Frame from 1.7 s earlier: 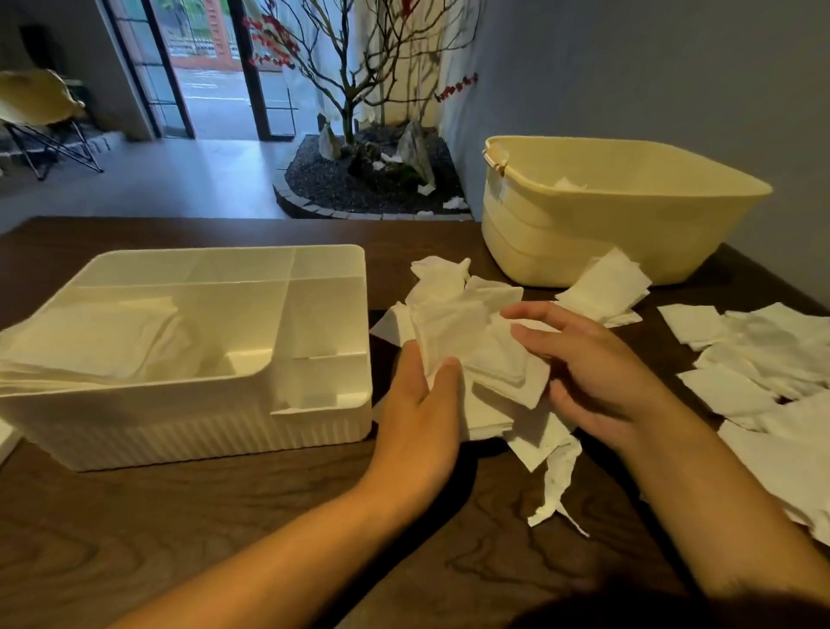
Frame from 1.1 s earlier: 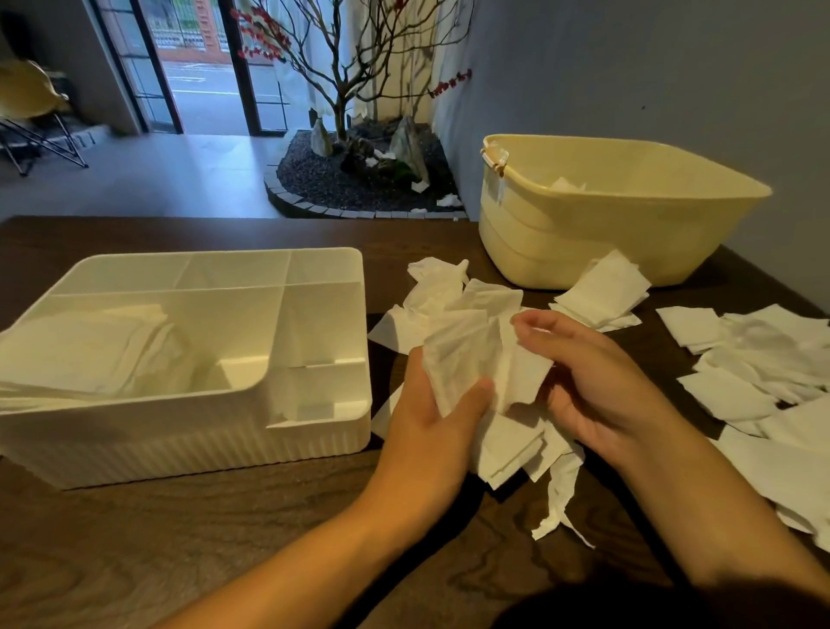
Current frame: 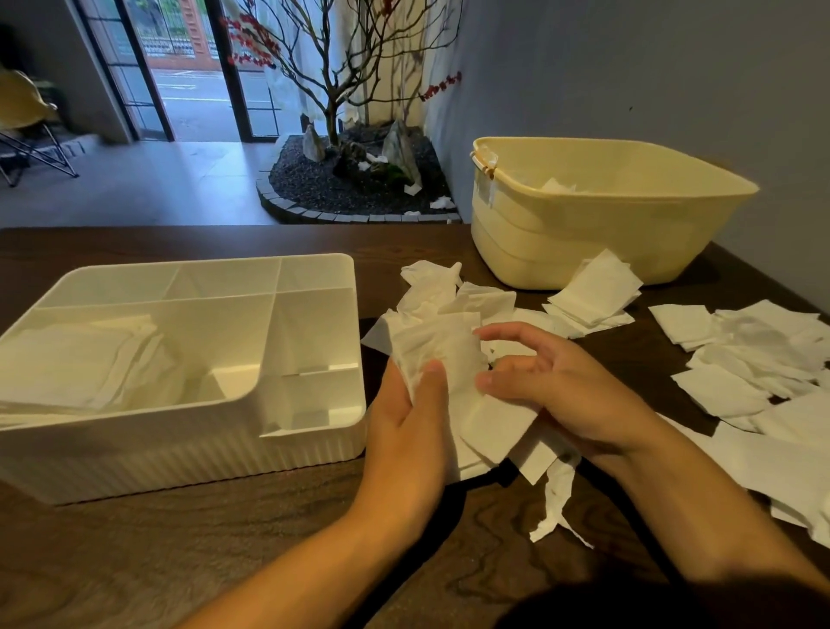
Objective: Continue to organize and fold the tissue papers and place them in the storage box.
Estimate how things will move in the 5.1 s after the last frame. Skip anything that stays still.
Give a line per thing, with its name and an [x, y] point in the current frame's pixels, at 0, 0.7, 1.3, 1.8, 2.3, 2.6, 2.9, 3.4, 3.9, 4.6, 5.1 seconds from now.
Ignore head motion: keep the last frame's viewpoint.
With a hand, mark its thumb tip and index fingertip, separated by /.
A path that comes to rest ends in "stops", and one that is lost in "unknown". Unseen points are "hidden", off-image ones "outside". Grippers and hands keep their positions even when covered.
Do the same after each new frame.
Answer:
stack of folded white tissues: [454, 386] [442, 382] [463, 397] [390, 453] [379, 472] [381, 445] [294, 393] [194, 299] [250, 339] hidden hidden
left hand: [437, 358]/[448, 331] [437, 371]/[429, 332] [471, 416]/[457, 347] [362, 459]/[358, 426] [357, 480]/[342, 428] [365, 473]/[363, 447] [282, 392]/[285, 351] [189, 312]/[187, 293] [218, 342]/[227, 346] [256, 365]/[253, 371] [259, 365]/[256, 379]
right hand: [472, 385]/[463, 335] [448, 415]/[453, 349] [476, 414]/[456, 335] [411, 461]/[384, 392] [398, 473]/[382, 402] [407, 442]/[393, 399] [325, 354]/[315, 318] [227, 264]/[224, 228] [265, 320]/[259, 292] [268, 326]/[256, 311] [322, 340]/[266, 310]

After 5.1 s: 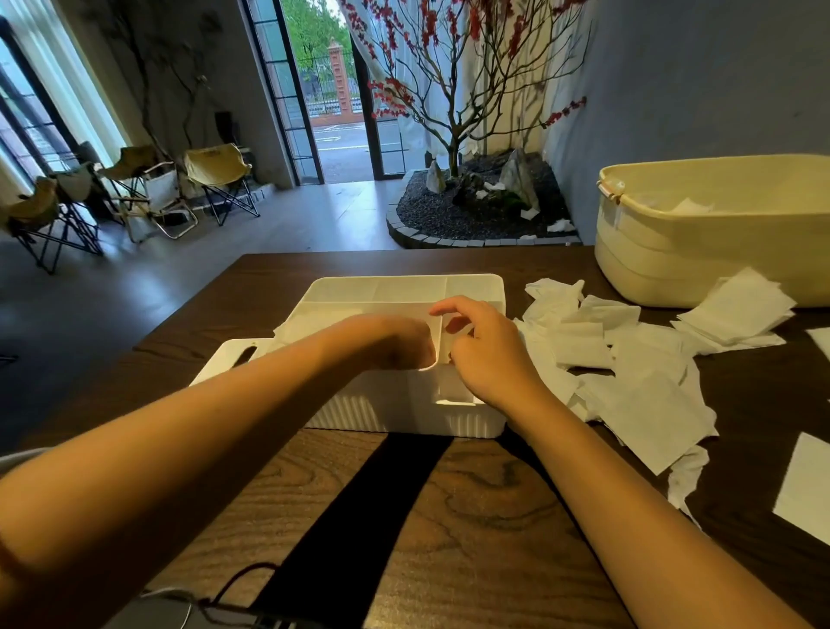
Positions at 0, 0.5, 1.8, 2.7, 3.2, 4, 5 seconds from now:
second stack of white tissues: hidden hidden hidden [613, 355] [603, 365] [626, 343] [575, 346]
crumpled white tissue: hidden hidden hidden hidden [647, 370] [666, 327] [634, 327]
flat folded white tissue: [654, 421] [654, 421] [654, 421] [654, 421] [665, 463] [642, 471] [642, 471]
left hand: [418, 352]/[413, 364] [432, 348]/[429, 355] [431, 324]/[428, 329] [641, 379]/[613, 352] [635, 402]/[610, 355] [626, 335]/[624, 336] [556, 322]/[560, 313]
right hand: [468, 335]/[430, 310] [459, 328]/[430, 306] [476, 303]/[452, 288] [654, 337]/[669, 303] [622, 344]/[633, 325] [639, 326]/[643, 310] [622, 337]/[612, 313]

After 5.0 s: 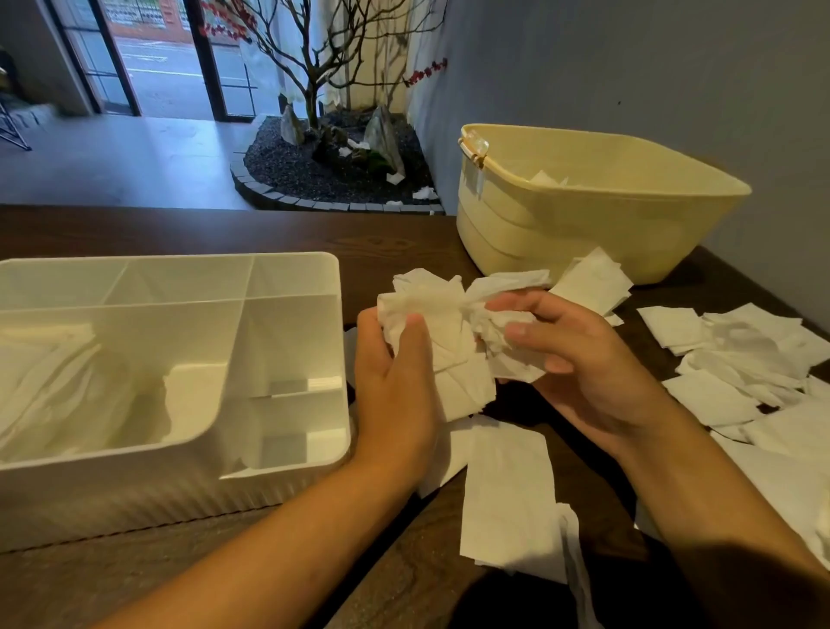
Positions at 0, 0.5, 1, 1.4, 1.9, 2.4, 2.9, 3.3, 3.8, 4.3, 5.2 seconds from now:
second stack of white tissues: [438, 348] [436, 351] [453, 350] [449, 358] [454, 360] [456, 358] [457, 376] [464, 384] [463, 375] [529, 414] [499, 371]
crumpled white tissue: [506, 324] [529, 286] [524, 313] [527, 317] [534, 307] [540, 320] [503, 321] [516, 328] [525, 320] [528, 319] [535, 309]
left hand: [414, 315]/[419, 304] [407, 314]/[406, 301] [475, 329]/[455, 309] [447, 322]/[444, 301] [431, 316]/[458, 308] [439, 319]/[456, 305] [448, 296]/[474, 329] [513, 344]/[488, 363] [491, 341]/[494, 295] [542, 413]/[535, 368] [521, 383]/[506, 388]
right hand: [493, 338]/[481, 305] [555, 279]/[531, 293] [473, 340]/[473, 341] [504, 316]/[501, 316] [514, 328]/[508, 306] [508, 333]/[501, 316] [467, 370]/[466, 323] [525, 324]/[510, 303] [518, 331]/[499, 321] [522, 336]/[528, 351] [513, 337]/[514, 318]

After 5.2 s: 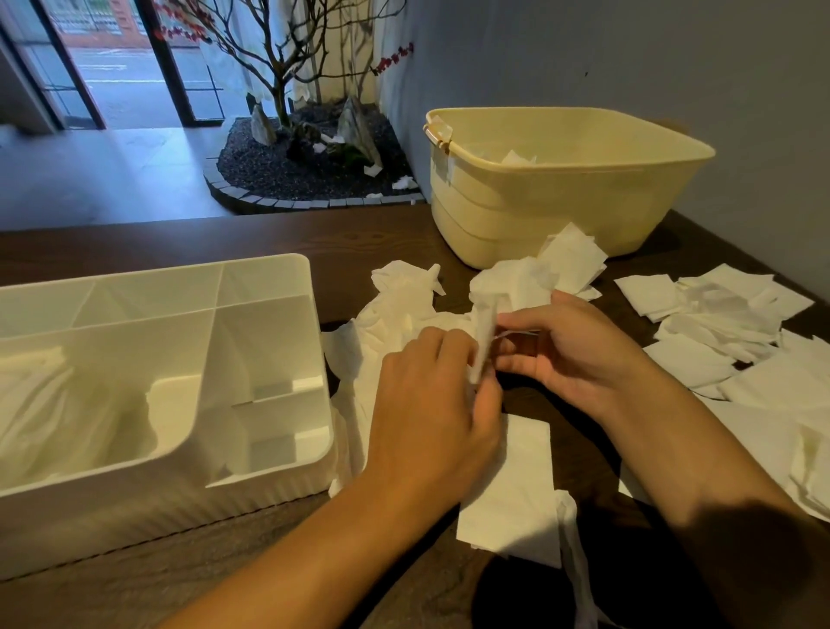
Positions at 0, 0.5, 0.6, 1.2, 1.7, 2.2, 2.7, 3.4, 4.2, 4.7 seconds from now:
second stack of white tissues: [477, 357] [437, 345] [436, 339] [424, 329] [433, 349] [422, 353] [446, 364] [460, 360] [442, 343] [452, 357]
crumpled white tissue: [510, 292] [502, 280] [504, 282] [494, 301] [495, 308] [489, 325] [490, 318] [478, 326] [507, 325] [458, 345]
left hand: [499, 366]/[485, 372] [417, 316]/[424, 312] [414, 315]/[418, 307] [412, 317]/[370, 254] [473, 335]/[455, 294] [451, 326]/[434, 316] [450, 319]/[466, 348] [440, 309]/[446, 318] [410, 311]/[442, 333] [434, 334]/[438, 307]
right hand: [490, 321]/[490, 302] [492, 291]/[486, 295] [483, 295]/[481, 283] [493, 344]/[488, 237] [487, 310]/[488, 251] [477, 331]/[473, 255] [492, 318]/[482, 259] [477, 325]/[464, 291] [489, 302]/[488, 278] [456, 314]/[459, 332]

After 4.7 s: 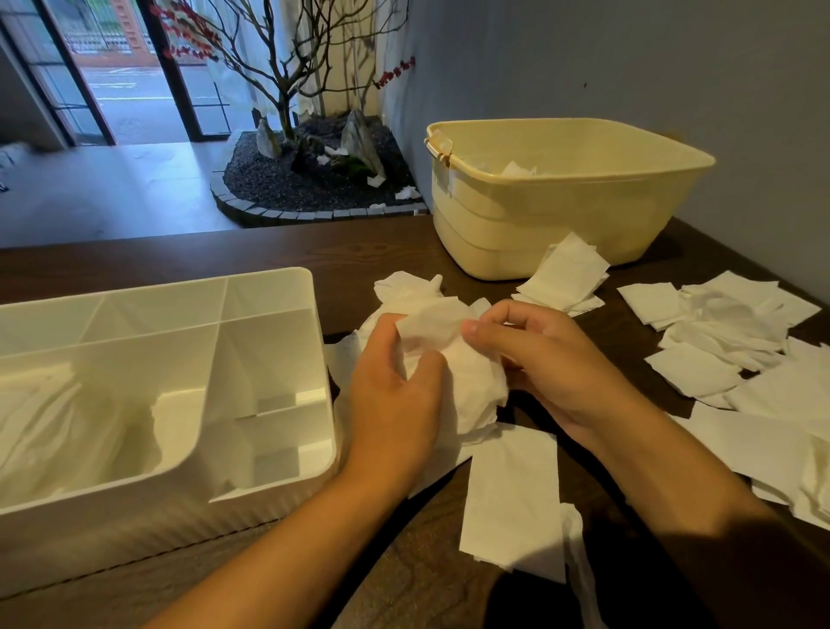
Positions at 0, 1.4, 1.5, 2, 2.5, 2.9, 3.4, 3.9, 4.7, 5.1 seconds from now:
second stack of white tissues: [454, 370] [442, 352] [444, 352] [437, 355] [446, 376] [465, 371] [431, 341] [423, 340] [432, 363] [433, 361]
flat folded white tissue: [514, 501] [510, 485] [511, 483] [528, 389] [483, 384] [471, 368] [435, 341] hidden hidden hidden
creased white tissue: hidden [505, 337] [505, 337] [505, 337] [496, 341] [491, 343] [485, 346] [503, 325] [479, 314] [472, 319]
left hand: [436, 346]/[440, 320] [439, 347]/[412, 293] [440, 348]/[414, 293] [438, 345]/[399, 281] [449, 334]/[433, 277] [453, 374]/[441, 290] [414, 342]/[380, 258] [405, 348]/[419, 304] [464, 357]/[430, 303] [446, 339]/[448, 306]
right hand: [457, 327]/[461, 344] [493, 437]/[515, 426] [495, 434]/[506, 432] [507, 391]/[492, 331] [462, 344]/[468, 313] [473, 322]/[462, 293] [471, 355]/[465, 311] [500, 307]/[488, 293] [481, 336]/[479, 270] [470, 336]/[461, 302]

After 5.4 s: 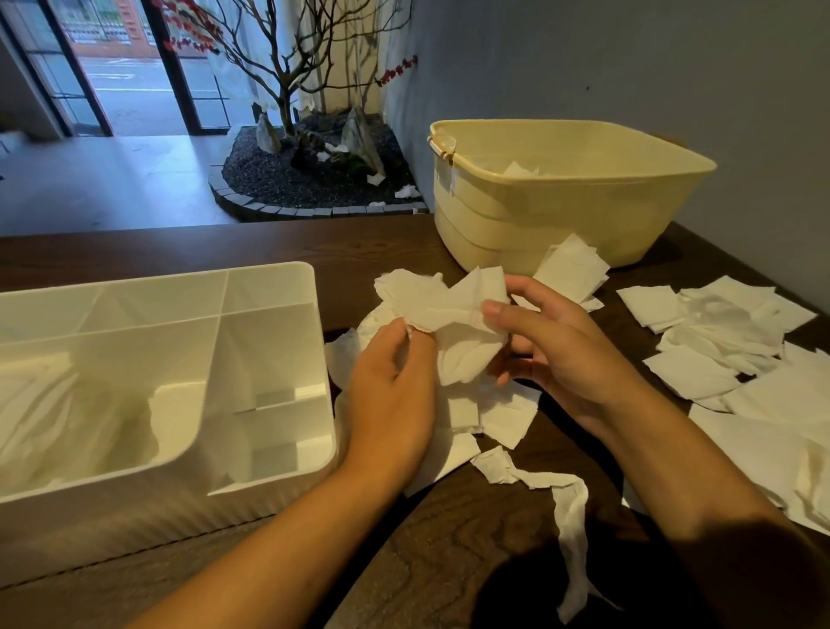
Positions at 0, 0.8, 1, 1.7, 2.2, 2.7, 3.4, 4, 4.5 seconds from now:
second stack of white tissues: [447, 383] [450, 376] [457, 382] [454, 383] [455, 383] [444, 357] [419, 339] [432, 351] [434, 359]
creased white tissue: [460, 322] [460, 313] [472, 297] [495, 317] [507, 343] [529, 346] [479, 360] [526, 329] [485, 358]
left hand: [418, 324]/[441, 339] [424, 316]/[449, 316] [438, 324]/[463, 320] [430, 310]/[450, 349] [447, 319]/[460, 345] [421, 315]/[438, 327] [425, 339]/[394, 300] [405, 330]/[387, 290] [418, 339]/[403, 289]
right hand: [484, 309]/[473, 282] [475, 313]/[468, 318] [501, 286]/[487, 311] [480, 346]/[472, 296] [478, 332]/[476, 316] [509, 287]/[488, 288] [534, 333]/[478, 332] [541, 287]/[526, 270] [489, 317]/[480, 307]

